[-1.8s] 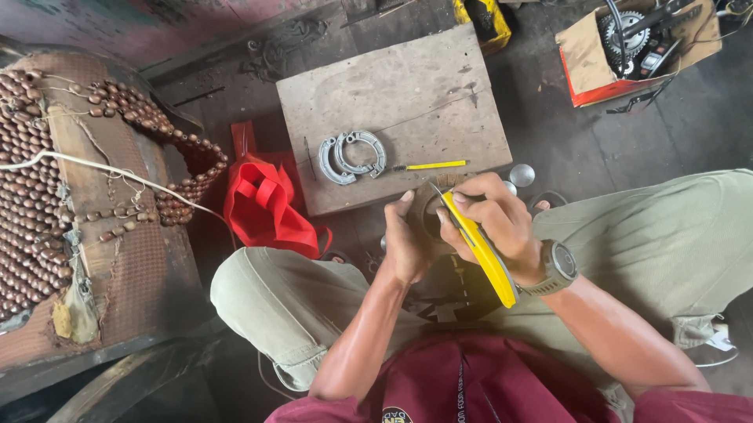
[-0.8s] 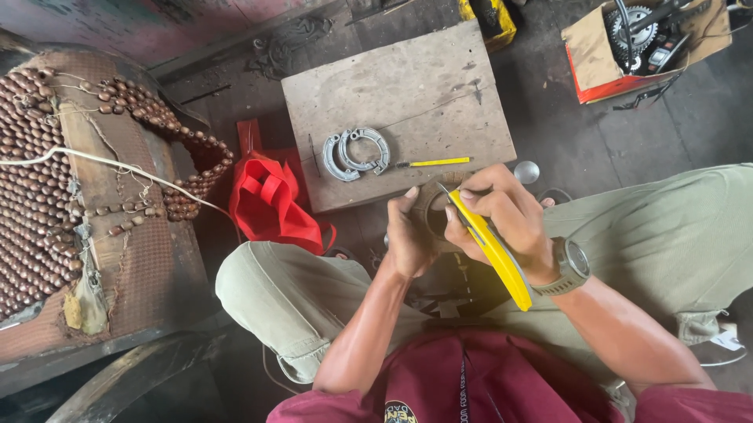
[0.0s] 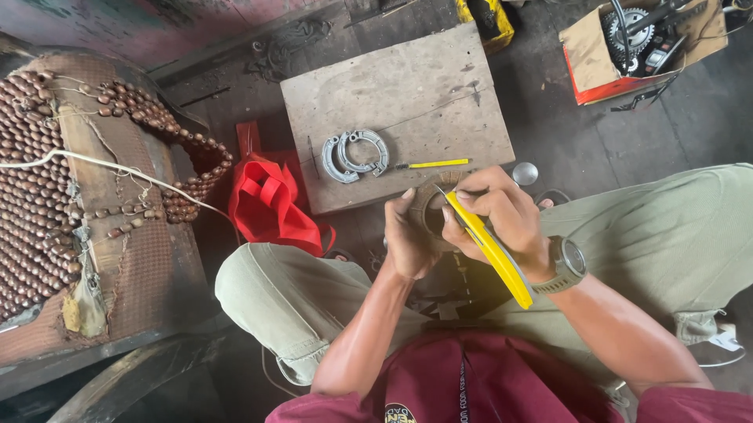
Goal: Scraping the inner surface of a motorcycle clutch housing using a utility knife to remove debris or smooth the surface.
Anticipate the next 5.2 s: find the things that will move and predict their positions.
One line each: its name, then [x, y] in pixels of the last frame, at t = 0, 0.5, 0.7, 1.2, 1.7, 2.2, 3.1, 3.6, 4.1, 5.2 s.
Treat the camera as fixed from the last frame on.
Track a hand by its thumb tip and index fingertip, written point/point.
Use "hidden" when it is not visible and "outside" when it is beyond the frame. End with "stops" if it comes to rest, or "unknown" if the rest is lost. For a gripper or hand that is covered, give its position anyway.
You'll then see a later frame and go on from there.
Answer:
left hand: [400, 187]/[446, 184] [402, 187]/[450, 178] [404, 186]/[451, 179] [405, 183]/[452, 187] [406, 185]/[452, 188] [409, 183]/[451, 192] [399, 181]/[450, 180] [402, 182]/[451, 177] [404, 178]/[451, 179] [406, 190]/[447, 199]

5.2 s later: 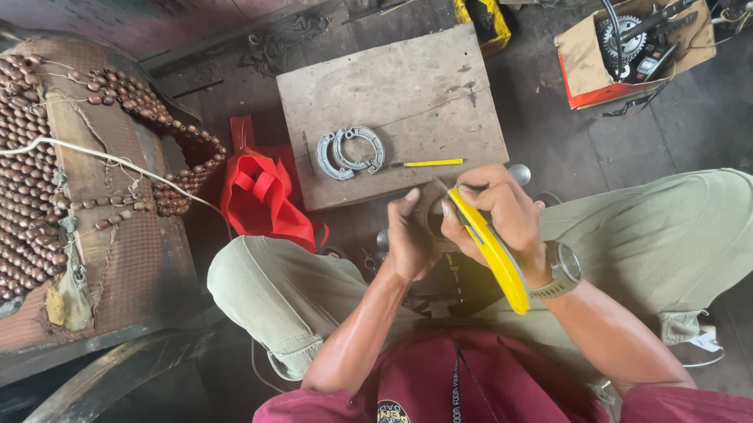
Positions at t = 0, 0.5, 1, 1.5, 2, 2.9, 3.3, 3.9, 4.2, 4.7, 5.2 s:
left hand: [406, 190]/[447, 200] [407, 186]/[446, 200] [404, 183]/[447, 189] [407, 183]/[446, 192] [407, 185]/[451, 187] [407, 183]/[454, 179] [408, 188]/[455, 184] [404, 190]/[451, 184] stops

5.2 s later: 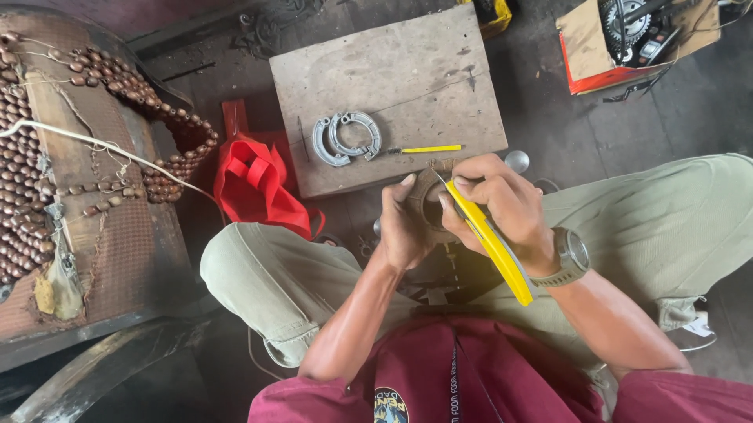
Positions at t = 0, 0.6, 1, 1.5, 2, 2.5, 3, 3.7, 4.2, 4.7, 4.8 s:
large yellow utility knife: [489, 236] [489, 237] [488, 240] [495, 239] [505, 243] [505, 242] [502, 241] [500, 247] [505, 251] [510, 248] [503, 236]

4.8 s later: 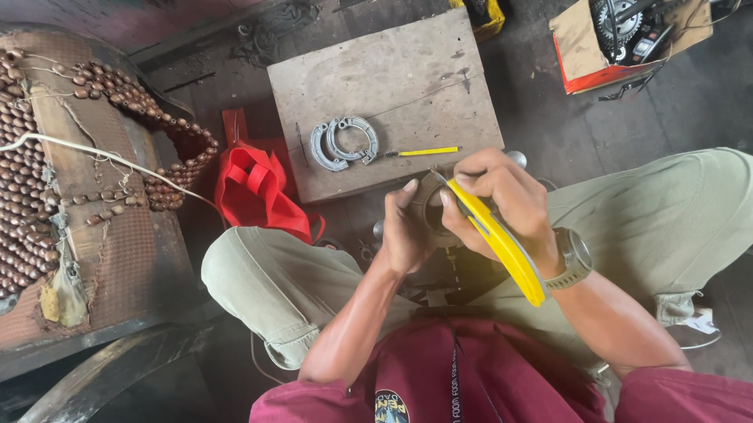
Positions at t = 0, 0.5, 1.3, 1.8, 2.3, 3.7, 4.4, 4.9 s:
large yellow utility knife: [498, 236] [554, 215] [504, 216] [499, 226] [503, 222] [513, 220] [506, 231] [521, 228]
left hand: [406, 170]/[443, 187] [405, 176]/[480, 172] [394, 176]/[436, 175] [398, 179]/[442, 171] [403, 180]/[438, 176] [404, 179]/[444, 181] [401, 170]/[442, 175] [416, 184]/[450, 182]
right hand: [443, 194]/[460, 190] [493, 181]/[523, 152] [443, 187]/[461, 166] [442, 189]/[459, 177] [444, 185]/[462, 177] [449, 193]/[466, 180] [447, 197]/[465, 191] [456, 192]/[473, 189]

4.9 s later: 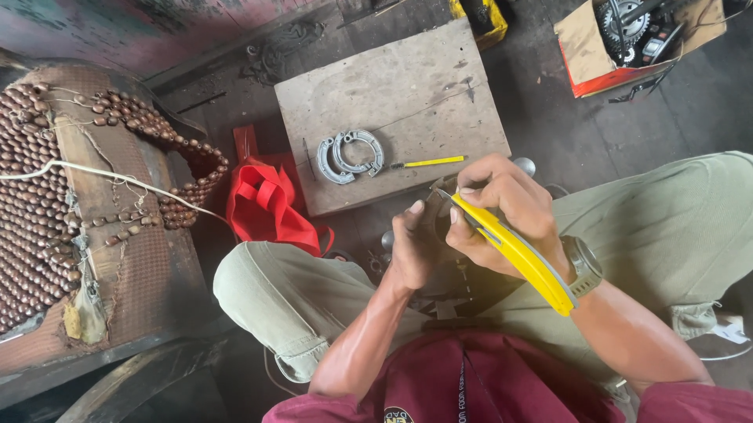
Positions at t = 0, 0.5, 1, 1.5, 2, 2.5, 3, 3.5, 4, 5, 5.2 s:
large yellow utility knife: [513, 247] [580, 239] [554, 208] [540, 188] [557, 205] [537, 207] [522, 217] [522, 222] [526, 217] stops
brown ring-shaped clutch plate: [451, 220] [460, 224] [462, 218] [457, 208] [455, 203] [443, 205] [440, 209] [441, 211] stops
left hand: [417, 201]/[450, 197] [413, 203]/[478, 190] [413, 202]/[441, 212] [419, 171]/[466, 199] [439, 188]/[444, 177] [432, 188]/[439, 180] [429, 196]/[438, 185] [431, 197]/[441, 191] [428, 195]/[440, 185] [433, 203]/[445, 200] [432, 200]/[443, 200]
right hand: [449, 212]/[465, 209] [506, 204]/[530, 186] [492, 173]/[518, 156] [483, 154]/[500, 140] [487, 169]/[505, 159] [462, 188]/[476, 170] [451, 203]/[460, 179] [451, 206]/[461, 180] stops

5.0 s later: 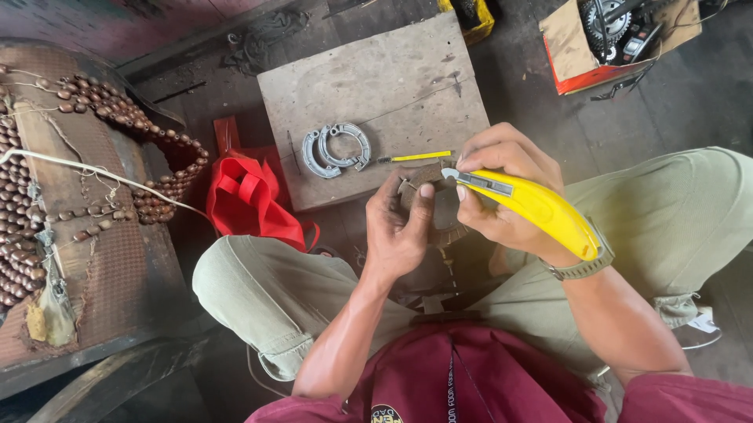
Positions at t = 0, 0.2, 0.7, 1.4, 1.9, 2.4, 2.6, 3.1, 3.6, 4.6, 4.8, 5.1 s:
large yellow utility knife: [528, 203] [526, 203] [525, 204] [576, 200] [566, 191] [544, 202] [532, 205] [522, 210] [507, 220] [490, 224] [487, 224] [485, 228]
left hand: [428, 193]/[440, 191] [427, 191]/[437, 191] [424, 190]/[436, 186] [425, 194]/[440, 189] [426, 191]/[438, 180] [427, 188]/[436, 175] [428, 189]/[436, 174] [425, 186]/[434, 171] [417, 180]/[435, 176] stops
right hand: [452, 192]/[464, 166] [451, 191]/[462, 166] [450, 187]/[464, 163] [480, 180]/[498, 156] [472, 172]/[491, 152] [458, 184]/[478, 158] [453, 187]/[472, 161] [450, 190]/[462, 167] [450, 190]/[464, 172] [446, 190]/[459, 184] [443, 189]/[457, 187] [442, 188]/[455, 189]

